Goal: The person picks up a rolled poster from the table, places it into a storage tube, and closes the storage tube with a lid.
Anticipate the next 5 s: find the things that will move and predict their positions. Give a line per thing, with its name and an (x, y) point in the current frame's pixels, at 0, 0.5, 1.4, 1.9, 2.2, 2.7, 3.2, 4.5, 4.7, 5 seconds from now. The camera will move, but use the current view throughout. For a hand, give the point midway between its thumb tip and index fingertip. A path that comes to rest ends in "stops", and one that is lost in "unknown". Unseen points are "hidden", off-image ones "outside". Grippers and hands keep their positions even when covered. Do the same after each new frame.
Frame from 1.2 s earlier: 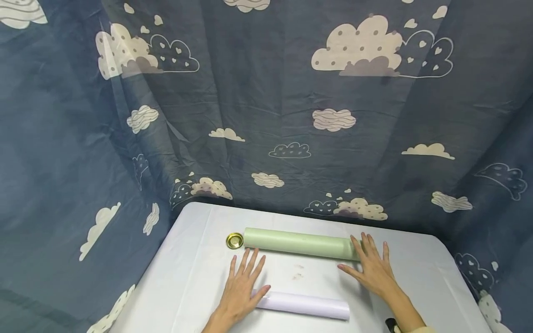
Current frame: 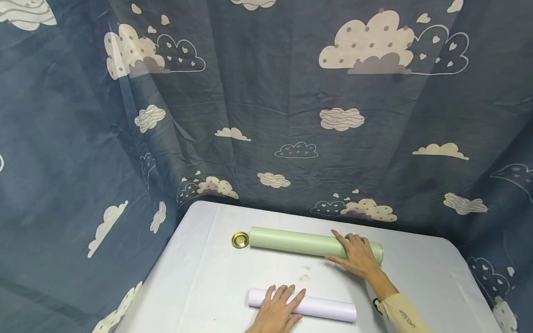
light green storage tube: (316, 244) (316, 245) (329, 243) (344, 254) (347, 260) (341, 265) (336, 267) (324, 270) stops
rolled white poster: (301, 305) (302, 305) (250, 277) (218, 261) (212, 249) (220, 246) (231, 245) (233, 252) stops
left hand: (311, 300) (309, 298) (260, 272) (230, 255) (225, 244) (229, 241) (239, 242) (251, 248) (250, 248) (239, 240)
right hand: (337, 242) (335, 247) (348, 247) (365, 260) (368, 267) (362, 270) (358, 272) (348, 274) stops

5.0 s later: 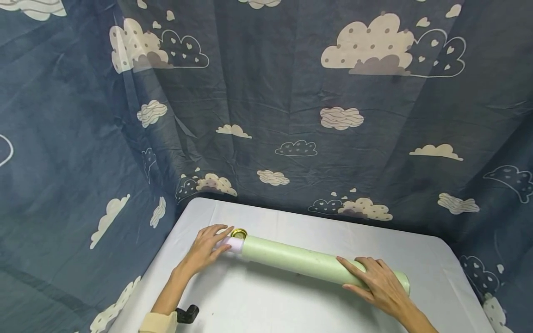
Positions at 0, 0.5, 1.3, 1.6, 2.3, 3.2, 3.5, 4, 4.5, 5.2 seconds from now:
left hand: (239, 236) (216, 228) (217, 231) (220, 231) (229, 233) (240, 237) (242, 238) (243, 240) (243, 244) (234, 243)

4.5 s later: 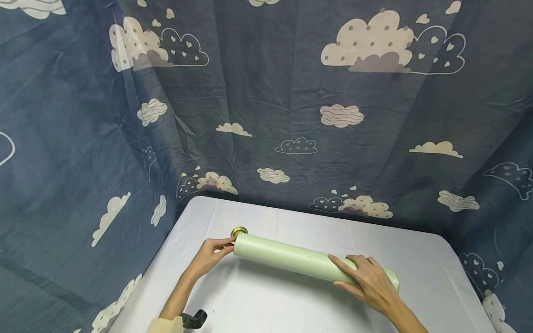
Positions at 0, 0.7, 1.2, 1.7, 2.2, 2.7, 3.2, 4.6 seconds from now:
round gold metal lid: (239, 232) (239, 232) (239, 232) (239, 232) (243, 234) (242, 238) (235, 244) (236, 241)
left hand: (244, 242) (235, 241) (244, 236) (249, 233) (252, 232) (251, 236) stops

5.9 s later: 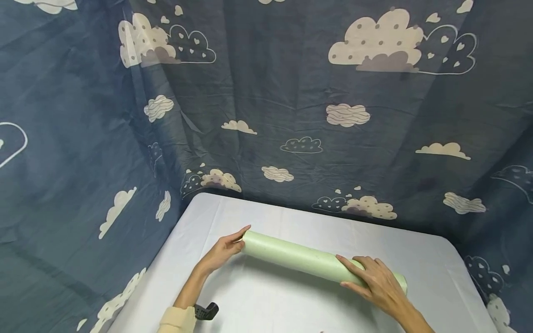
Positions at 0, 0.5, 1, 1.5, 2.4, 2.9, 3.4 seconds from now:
light green storage tube: (323, 264) (326, 261) (323, 261) (320, 261) (312, 264) stops
left hand: (255, 234) (255, 236) (261, 241) (265, 246) (261, 250) stops
right hand: (345, 269) (347, 264) (348, 264) (344, 263) (335, 265) stops

